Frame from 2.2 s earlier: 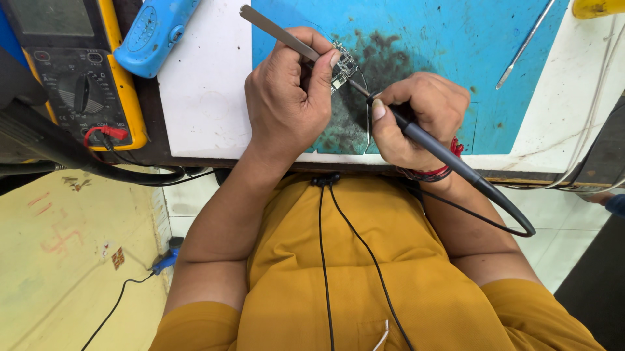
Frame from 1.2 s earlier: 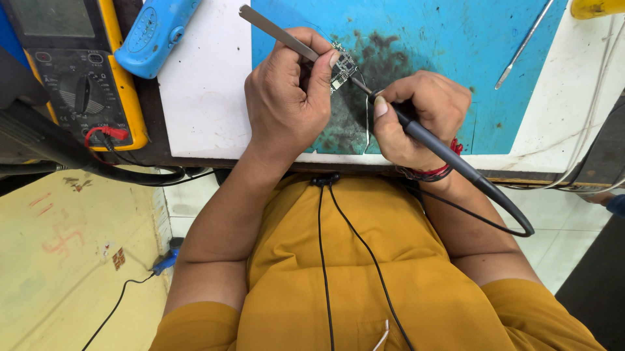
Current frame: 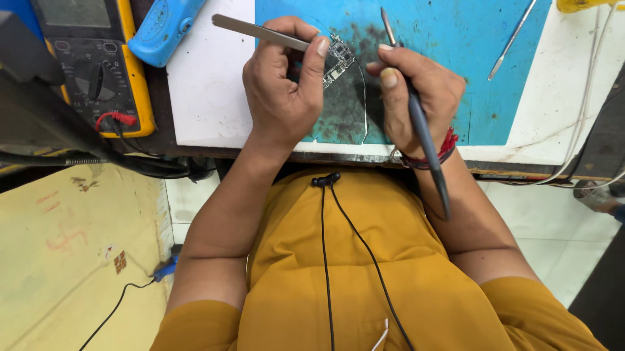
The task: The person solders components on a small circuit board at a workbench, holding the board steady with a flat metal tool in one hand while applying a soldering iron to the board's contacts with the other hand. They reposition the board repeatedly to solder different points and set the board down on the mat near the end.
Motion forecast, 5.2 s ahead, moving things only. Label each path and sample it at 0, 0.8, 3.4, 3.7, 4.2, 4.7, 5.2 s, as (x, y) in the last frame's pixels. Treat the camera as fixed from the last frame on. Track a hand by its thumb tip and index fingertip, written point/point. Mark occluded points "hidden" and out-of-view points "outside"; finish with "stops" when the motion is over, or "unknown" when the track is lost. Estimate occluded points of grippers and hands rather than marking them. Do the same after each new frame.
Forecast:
grey soldering iron: (416, 112) (423, 85) (462, 27) (456, 70) (468, 56) (481, 42) (450, 78)
metal tweezers: (271, 35) (276, 22) (294, 17) (290, 21) (284, 22) (290, 21) (279, 24)
left hand: (324, 38)/(313, 36) (324, 27)/(314, 26) (340, 28)/(330, 30) (335, 32)/(326, 34) (331, 32)/(323, 33) (336, 33)/(326, 33) (328, 35)/(318, 34)
right hand: (387, 68)/(385, 52) (381, 49)/(390, 40) outside (409, 37)/(415, 26) unknown

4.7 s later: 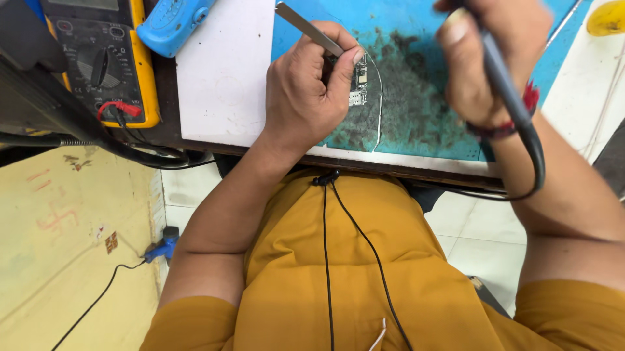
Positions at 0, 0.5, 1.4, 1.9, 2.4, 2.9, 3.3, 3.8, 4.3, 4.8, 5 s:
grey soldering iron: (498, 70) (464, 101) (458, 102) (456, 101) (458, 100) (458, 101) (458, 103) stops
metal tweezers: (313, 33) (302, 36) stops
right hand: (458, 26)/(450, 26) (407, 81)/(422, 82) (397, 86)/(412, 87) (396, 84)/(410, 87) (397, 85)/(410, 86) (397, 85)/(411, 86) (397, 86)/(409, 87) stops

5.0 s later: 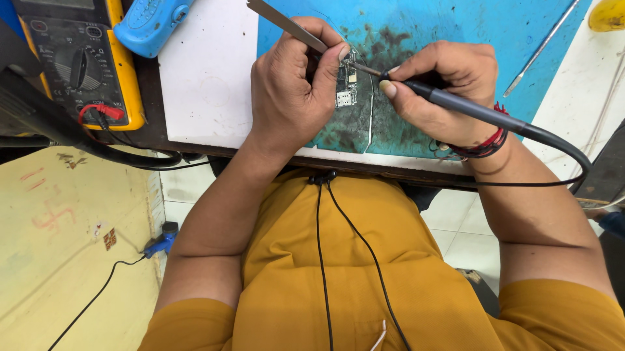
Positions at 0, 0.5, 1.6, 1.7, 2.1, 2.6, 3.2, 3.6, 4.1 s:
grey soldering iron: (451, 100) (451, 100) (420, 93) (425, 100) (442, 115) (437, 115) stops
metal tweezers: (293, 29) (292, 29) (274, 36) (272, 32) (294, 34) stops
left hand: (343, 44)/(335, 45) (343, 43)/(335, 44) (332, 38)/(319, 32) (332, 38)/(321, 34) (345, 45)/(335, 44) stops
right hand: (391, 83)/(403, 82) (391, 83)/(404, 82) (384, 74)/(414, 28) (387, 75)/(408, 42) (390, 84)/(395, 78) stops

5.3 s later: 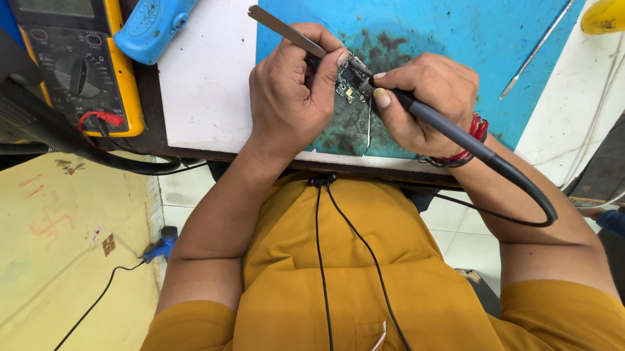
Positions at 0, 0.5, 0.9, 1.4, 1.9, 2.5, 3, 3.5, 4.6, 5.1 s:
grey soldering iron: (431, 116) (432, 117) (432, 116) (430, 118) (429, 118) (434, 116) (432, 117) (429, 121) (439, 117) (443, 119)

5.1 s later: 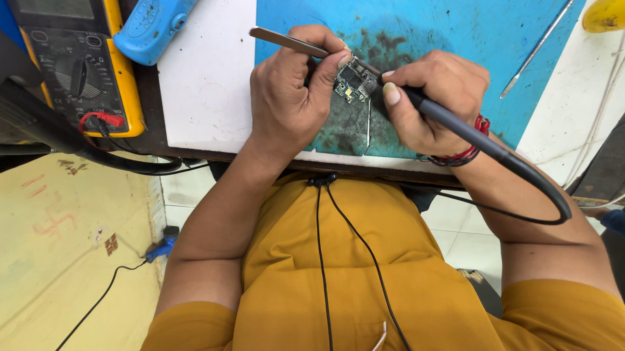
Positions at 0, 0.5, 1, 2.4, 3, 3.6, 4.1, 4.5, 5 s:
small circuit board: (353, 79) (353, 79) (353, 80) (353, 81) (352, 80) (353, 80) (349, 74) (345, 55) (338, 39)
grey soldering iron: (442, 116) (441, 115) (440, 116) (434, 122) (433, 121) (442, 116) (415, 108) (383, 105) hidden
metal tweezers: (296, 45) (299, 44) (300, 43) (300, 44) (300, 43) (300, 42) (262, 43) (229, 34) (247, 9)
left hand: (346, 51)/(335, 48) (347, 51)/(337, 48) (349, 51)/(338, 48) (348, 51)/(338, 48) (348, 51)/(337, 48) (348, 51)/(337, 48) (325, 42)/(315, 33) (279, 25)/(271, 17) (279, 13)/(293, 18)
right hand: (390, 83)/(395, 79) (387, 84)/(393, 80) (387, 84)/(393, 81) (388, 84)/(394, 83) (386, 86)/(392, 84) (389, 85)/(395, 83) (388, 80)/(381, 61) (354, 85)/(359, 53) unknown

